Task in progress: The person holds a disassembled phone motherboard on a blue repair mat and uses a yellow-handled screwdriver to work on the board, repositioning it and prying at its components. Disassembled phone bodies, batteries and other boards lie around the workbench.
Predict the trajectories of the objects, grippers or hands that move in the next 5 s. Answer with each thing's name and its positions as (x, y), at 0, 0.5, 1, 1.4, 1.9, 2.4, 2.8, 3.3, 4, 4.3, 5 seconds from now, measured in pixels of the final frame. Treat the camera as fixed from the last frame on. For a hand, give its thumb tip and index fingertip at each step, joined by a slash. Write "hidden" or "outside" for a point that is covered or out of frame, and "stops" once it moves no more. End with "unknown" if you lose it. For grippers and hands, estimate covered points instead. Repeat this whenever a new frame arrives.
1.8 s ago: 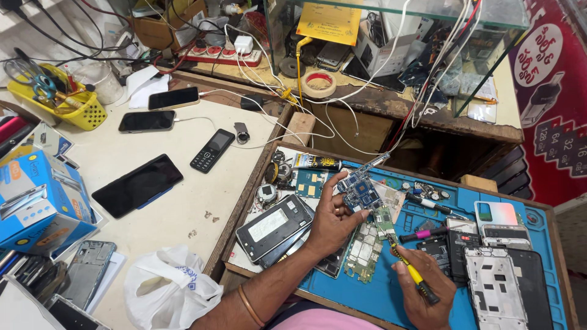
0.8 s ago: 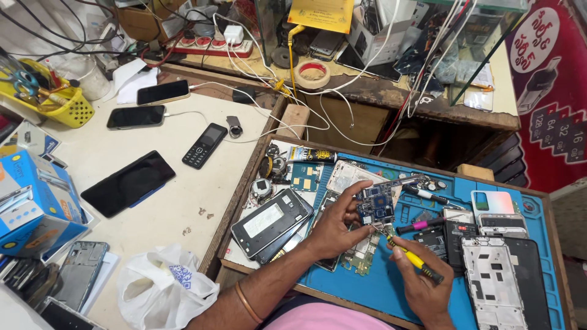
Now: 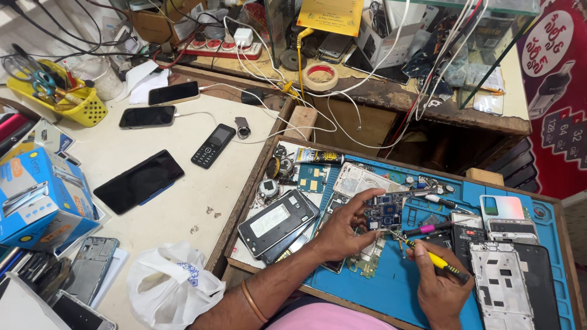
blue phone motherboard: (385, 211) (389, 227) (389, 230) (366, 205) (365, 223) (356, 211) (349, 222) (354, 214) (368, 210) (367, 208) (371, 218)
yellow-handled screwdriver: (437, 260) (418, 263) (411, 264) (403, 267) (395, 259) (387, 249) (409, 240) (399, 250) (411, 249) (417, 246) (388, 260)
left hand: (379, 236)/(384, 190) (378, 242)/(387, 206) (378, 242)/(389, 206) (368, 232)/(360, 186) (361, 237)/(364, 202) (351, 220)/(347, 196) (346, 222)/(353, 197) (355, 224)/(348, 186) (356, 232)/(351, 186) (356, 230)/(353, 189) (358, 240)/(359, 197)
right hand: (420, 249)/(419, 243) (405, 254)/(410, 241) (397, 257)/(401, 243) (389, 259)/(391, 246) (383, 250)/(386, 238) (376, 244)/(379, 233) (411, 234)/(403, 226) (384, 245)/(382, 237) (395, 239)/(399, 232) (406, 237)/(410, 231) (376, 252)/(380, 241)

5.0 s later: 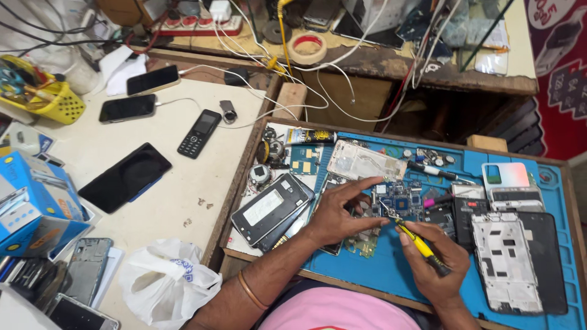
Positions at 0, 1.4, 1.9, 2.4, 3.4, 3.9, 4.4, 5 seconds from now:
blue phone motherboard: (398, 200) (394, 198) (394, 198) (392, 196) (393, 198) (385, 185) (392, 201) (393, 205)
yellow-handled screwdriver: (421, 246) (450, 240) (460, 236) (441, 232) (441, 229) (457, 232) (425, 245) (418, 246)
left hand: (384, 226)/(381, 177) (383, 225)/(379, 177) (382, 222)/(378, 176) (381, 220)/(377, 173) (382, 222)/(374, 178) (374, 209)/(361, 169) (379, 226)/(374, 180) (379, 228)/(377, 181)
right hand: (406, 238)/(409, 224) (437, 229)/(439, 219) (446, 226)/(449, 214) (423, 225)/(421, 213) (423, 226)/(420, 215) (455, 228)/(451, 211) (410, 236)/(413, 223) (403, 239)/(402, 226)

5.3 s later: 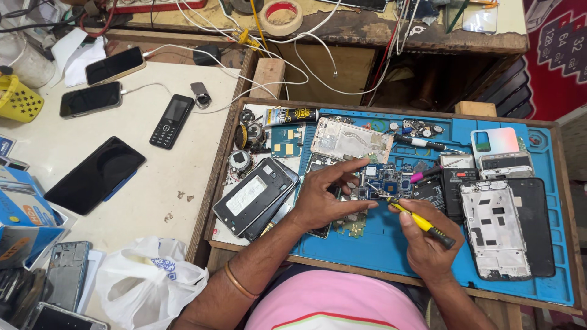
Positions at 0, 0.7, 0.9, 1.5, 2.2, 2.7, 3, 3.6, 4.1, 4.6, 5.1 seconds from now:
blue phone motherboard: (385, 182) (375, 172) (376, 173) (372, 176) (370, 175) (370, 176) (371, 176) (372, 174) (373, 174) (373, 174) (379, 170)
yellow-handled screwdriver: (420, 222) (418, 208) (420, 208) (417, 212) (414, 213) (414, 213) (415, 213) (415, 212) (416, 211) (416, 211) (425, 206)
left hand: (371, 209)/(368, 160) (365, 194)/(357, 149) (345, 164)/(357, 148) (344, 164)/(353, 152) (344, 164)/(352, 154) (343, 164)/(349, 160) (343, 163)/(349, 160) (344, 162)/(350, 158) (346, 163)/(351, 159) (345, 164)/(350, 161) (363, 187)/(357, 145)
right hand: (405, 215)/(403, 202) (400, 202)/(402, 190) (402, 203)/(402, 192) (399, 208)/(399, 195) (395, 212)/(397, 197) (395, 211)/(396, 197) (394, 210)/(397, 196) (397, 208)/(397, 195) (396, 208)/(398, 195) (397, 208)/(399, 195) (408, 202)/(405, 189)

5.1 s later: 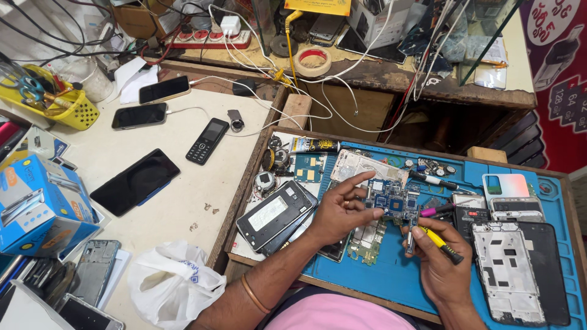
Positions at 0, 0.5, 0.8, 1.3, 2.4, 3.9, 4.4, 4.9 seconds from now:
blue phone motherboard: (393, 200) (391, 204) (389, 203) (393, 214) (385, 196) (391, 206) stops
yellow-handled screwdriver: (435, 238) (439, 239) (444, 236) (413, 254) (454, 244) (445, 241) (439, 244) (437, 245)
left hand: (377, 214)/(373, 175) (384, 227)/(377, 180) (384, 226)/(378, 181) (383, 239)/(385, 195) (381, 219)/(372, 177) (383, 230)/(382, 181) (385, 231)/(383, 182) (384, 234)/(383, 186)
right hand: (418, 233)/(417, 221) (421, 233)/(421, 222) (431, 229)/(434, 217) (399, 247)/(404, 231) (442, 234)/(442, 221) (433, 232)/(430, 222) (422, 235)/(421, 226) (418, 237)/(419, 227)

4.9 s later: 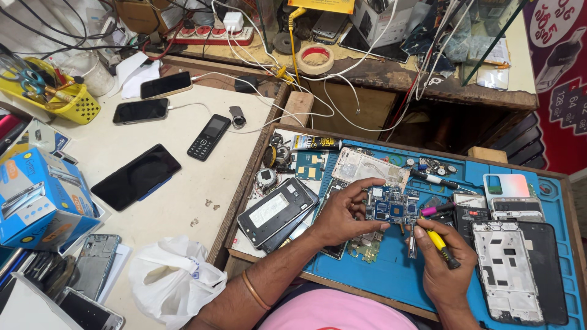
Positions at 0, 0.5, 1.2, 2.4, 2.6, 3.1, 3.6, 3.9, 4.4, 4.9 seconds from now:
blue phone motherboard: (393, 206) (391, 206) (384, 193) (376, 189) (377, 192) (377, 192) (378, 192) (375, 193) (374, 194) (370, 188)
yellow-handled screwdriver: (437, 240) (436, 240) (436, 237) (408, 238) stops
left hand: (385, 229)/(384, 182) (385, 229)/(381, 185) (381, 214)/(370, 174) (364, 196)/(364, 172) (364, 197)/(366, 176) (365, 194)/(367, 176) (361, 192)/(367, 178) (359, 190)/(368, 178) (356, 191)/(367, 181) (349, 185)/(362, 175)
right hand: (418, 233)/(420, 223) (418, 233)/(420, 222) (418, 232)/(421, 220) (389, 243)/(402, 226) (389, 244)/(402, 227) (392, 240)/(402, 221) (394, 241)/(404, 222) (393, 240)/(403, 221) (391, 240)/(401, 221) (388, 240)/(398, 220)

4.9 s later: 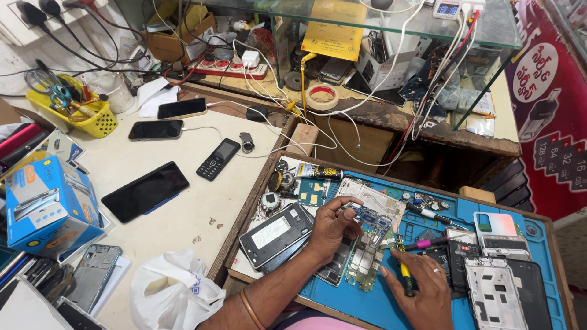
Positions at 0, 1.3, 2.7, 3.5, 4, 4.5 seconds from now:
blue phone motherboard: (368, 218) (358, 206) (353, 201) stops
left hand: (349, 213)/(361, 206) (354, 205)/(344, 190) stops
right hand: (384, 271)/(394, 252) (376, 281)/(395, 252) stops

